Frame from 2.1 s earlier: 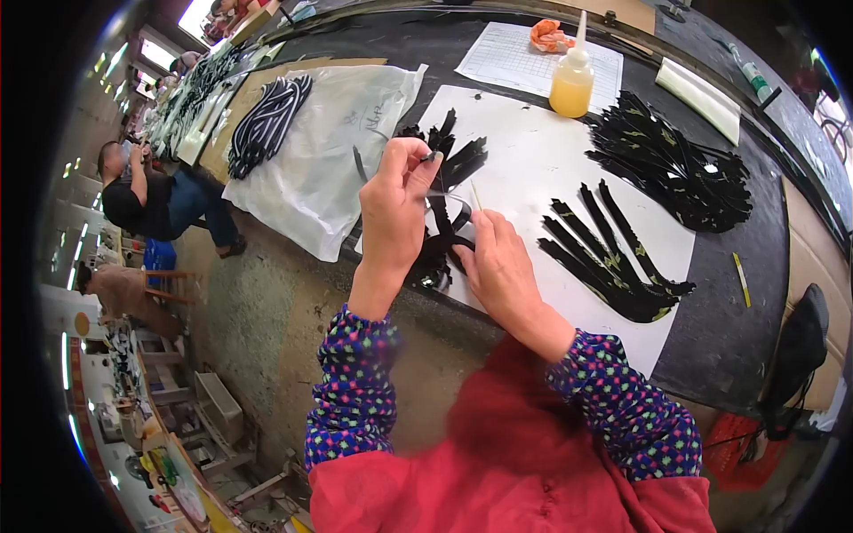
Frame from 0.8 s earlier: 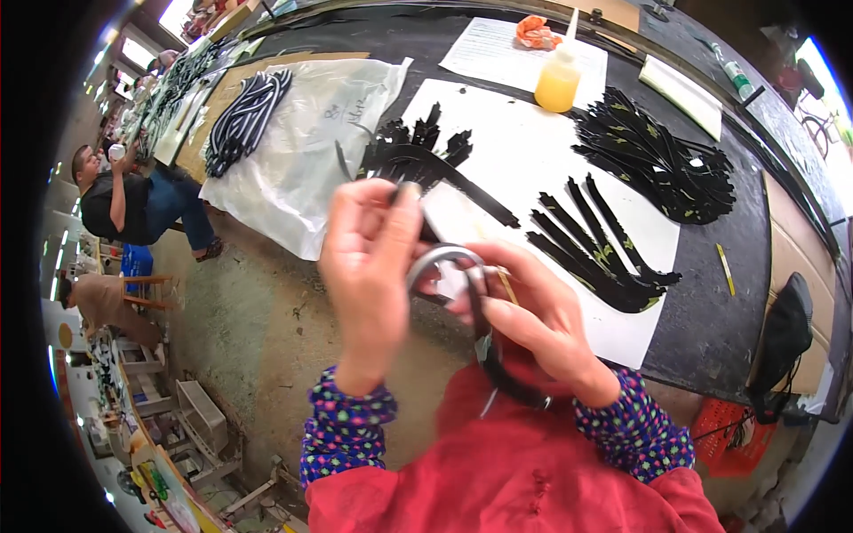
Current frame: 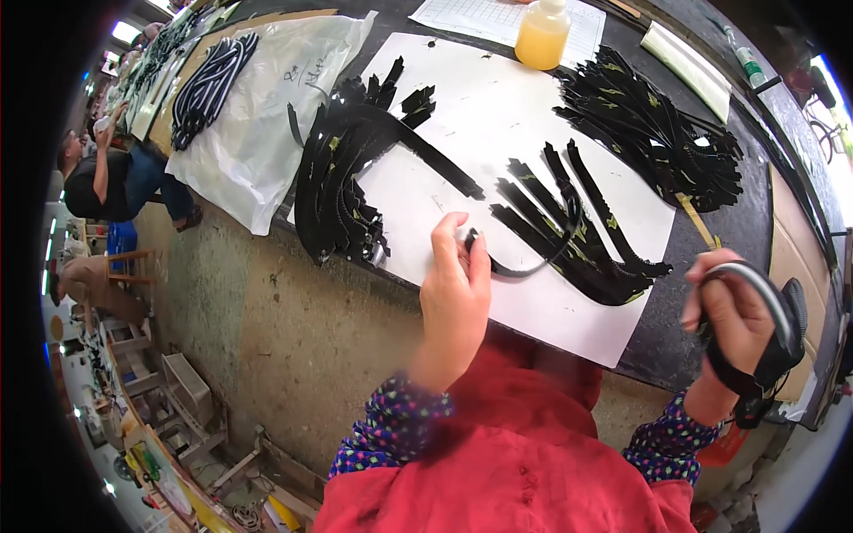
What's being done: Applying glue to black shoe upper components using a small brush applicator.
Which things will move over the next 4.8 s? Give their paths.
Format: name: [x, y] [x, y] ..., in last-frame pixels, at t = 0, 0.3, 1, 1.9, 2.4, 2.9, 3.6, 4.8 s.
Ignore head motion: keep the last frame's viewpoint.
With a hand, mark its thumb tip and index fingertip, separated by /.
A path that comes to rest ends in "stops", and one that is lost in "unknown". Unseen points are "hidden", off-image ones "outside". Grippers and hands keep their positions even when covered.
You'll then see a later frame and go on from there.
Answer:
thin gold applicator stick: [698, 224] [567, 224] [563, 248] [545, 250] [609, 292] [735, 261] [614, 173] [604, 182]
small yellow template strip: [721, 263] [721, 263] [721, 263] [721, 263] [721, 263] [718, 262] [583, 178] [574, 183]
black shoe upper strip: [524, 273] [512, 286] [526, 305] [524, 302] [539, 313] [532, 311] stops
black shoe upper strip: [762, 290] [551, 262] [541, 276] [520, 264] [539, 279] stops
left hand: [479, 243]/[457, 219] [480, 250]/[458, 218] [503, 317]/[517, 284] [515, 310]/[511, 258] [516, 317]/[501, 259] [519, 296]/[501, 251] [532, 219]/[558, 183] [530, 216]/[558, 193]
right hand: [707, 278]/[698, 257] [569, 282]/[564, 253] [572, 298]/[563, 280] [550, 292]/[546, 273] [602, 335]/[611, 321] [722, 285]/[729, 275] [602, 212]/[604, 196] [588, 220]/[593, 194]

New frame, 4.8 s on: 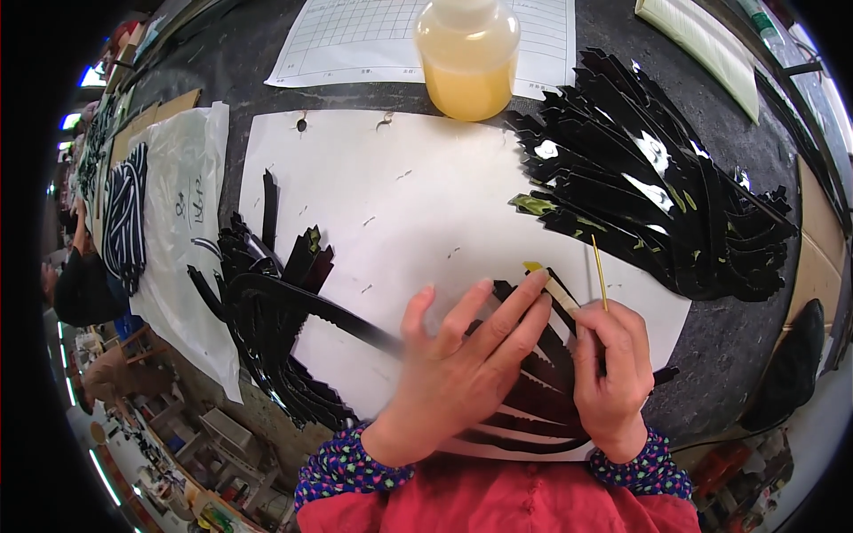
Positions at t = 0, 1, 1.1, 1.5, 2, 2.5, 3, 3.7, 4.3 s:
thin gold applicator stick: [600, 274] [597, 285] [597, 286] [595, 287] [593, 286] [593, 284] [623, 269] [677, 272] [615, 285]
small yellow template strip: [557, 292] [558, 291] [558, 292] [558, 292] [560, 296] [558, 294] [567, 305] [572, 307] [555, 284]
left hand: [503, 337]/[536, 304] [507, 338]/[543, 294] [506, 339]/[544, 294] [501, 336]/[544, 299] [503, 332]/[545, 294] stops
right hand: [577, 330]/[583, 308] [581, 332]/[580, 314] [580, 332]/[578, 313] [583, 332]/[580, 311] [581, 332]/[577, 313] [581, 332]/[577, 313] [605, 325]/[605, 301] [638, 258]/[625, 254] [568, 275]/[562, 269]

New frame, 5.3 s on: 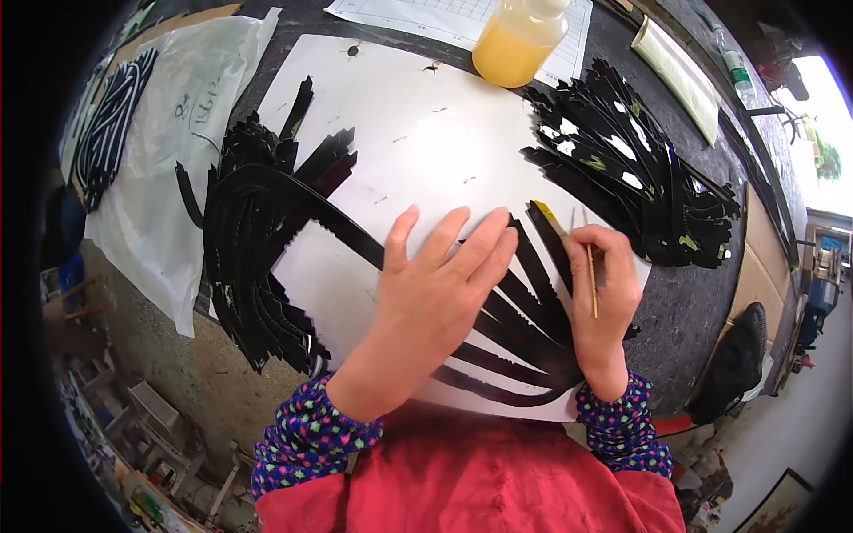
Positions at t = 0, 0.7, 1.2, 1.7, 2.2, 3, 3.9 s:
thin gold applicator stick: [590, 266] [558, 283] [556, 284] [560, 296] [554, 308] [595, 291] [574, 244]
small yellow template strip: [556, 229] [521, 249] [520, 249] [521, 250] [521, 253] [528, 259] [521, 238]
left hand: [479, 275]/[507, 232] [460, 291]/[488, 256] [462, 287]/[493, 252] [461, 280]/[494, 246] [455, 282]/[511, 249] [464, 283]/[511, 250] [472, 286]/[511, 250]
right hand: [569, 244]/[578, 236] [538, 268]/[541, 258] [537, 268]/[541, 259] [541, 281]/[547, 266] [538, 293]/[543, 279] [568, 267]/[569, 253] [541, 228]/[530, 232]

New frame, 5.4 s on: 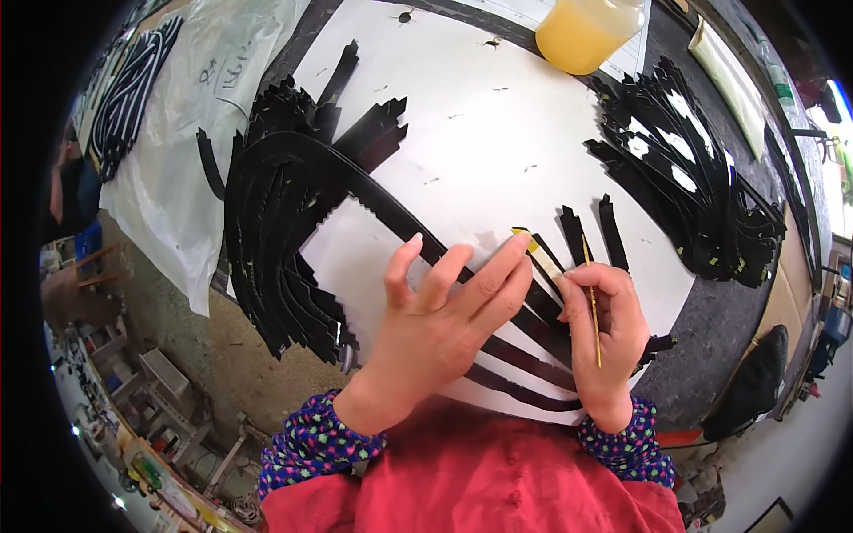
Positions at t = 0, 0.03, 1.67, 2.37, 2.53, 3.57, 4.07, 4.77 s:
thin gold applicator stick: [592, 301] [592, 301] [590, 325] [600, 256] [603, 256] [579, 299] [585, 327] [582, 332]
small yellow template strip: [544, 261] [544, 262] [549, 265] [543, 247] [543, 248] [541, 251] [536, 285] [533, 286]
left hand: [471, 297]/[516, 264] [472, 298]/[516, 265] [460, 293]/[532, 260] [469, 291]/[532, 262] [469, 291]/[532, 261] [459, 305]/[511, 268] [451, 311]/[503, 275] [464, 318]/[492, 285]
right hand: [562, 285]/[573, 277] [562, 285]/[573, 277] [580, 310]/[581, 294] [563, 242]/[549, 243] [570, 238]/[553, 240] [569, 281]/[568, 269] [556, 310]/[561, 301] [558, 317]/[567, 306]

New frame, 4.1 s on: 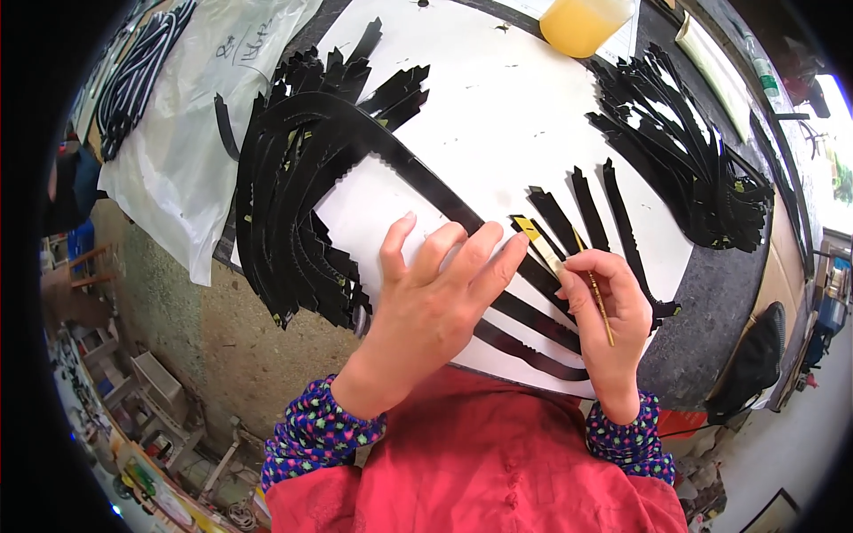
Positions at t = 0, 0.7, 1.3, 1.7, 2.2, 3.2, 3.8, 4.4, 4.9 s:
thin gold applicator stick: [596, 289] [593, 292] [586, 301] [584, 302] [604, 265] [616, 256] [593, 228] [577, 285] [595, 303]
small yellow template strip: [545, 249] [544, 250] [541, 250] [543, 252] [543, 246] [547, 247] [537, 239] [543, 241] [543, 269]
left hand: [463, 277]/[515, 239] [475, 284]/[503, 250] [470, 284]/[504, 252] [455, 281]/[528, 246] [454, 275]/[523, 241] [475, 266]/[531, 240] [470, 264]/[528, 238] [460, 264]/[529, 237] [460, 302]/[504, 271]
right hand: [566, 274]/[570, 263] [568, 281]/[577, 266] [567, 288]/[572, 271] [573, 299]/[574, 278] [573, 256]/[569, 238] [592, 241]/[571, 241] [559, 216]/[544, 219] [556, 256]/[561, 247] [566, 285]/[574, 272]

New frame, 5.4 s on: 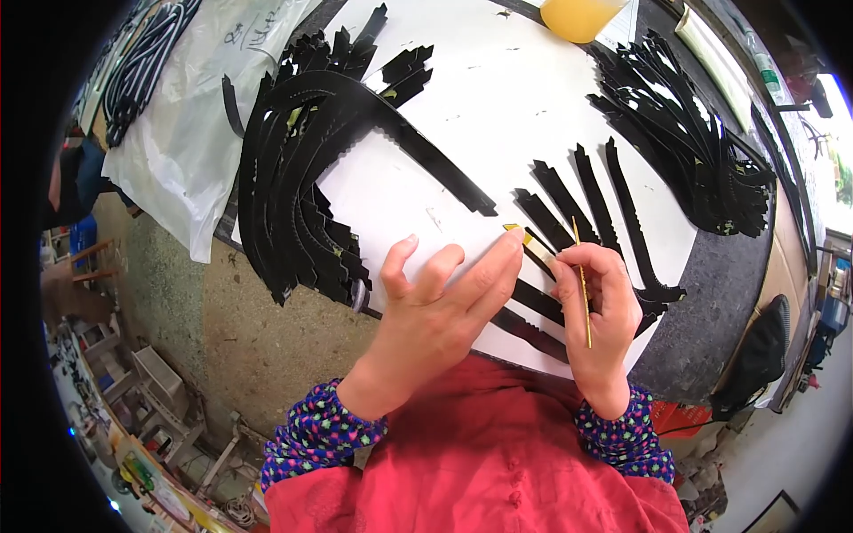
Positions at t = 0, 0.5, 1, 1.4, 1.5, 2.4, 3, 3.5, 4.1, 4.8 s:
thin gold applicator stick: [582, 282] [581, 282] [584, 298] [582, 302] [582, 303] [587, 251] [608, 265] [562, 288] [568, 287] [570, 311]
small yellow template strip: [537, 251] [536, 250] [537, 250] [539, 253] [540, 253] [531, 243] [549, 260] [535, 248] [530, 250] [521, 286]
left hand: [464, 289]/[509, 252] [465, 290]/[506, 254] [463, 284]/[507, 251] [457, 281]/[525, 248] [459, 283]/[523, 247] [473, 284]/[524, 255] [476, 280]/[528, 251] [466, 278]/[515, 236] [458, 315]/[489, 284] [467, 326]/[489, 301]
right hand: [555, 266]/[567, 255] [553, 266]/[565, 255] [563, 282]/[573, 271] [564, 290]/[571, 276] [565, 289]/[572, 274] [548, 237]/[536, 237] [573, 247]/[570, 241] [547, 267]/[550, 259] [549, 268]/[553, 259] [544, 297]/[550, 286]

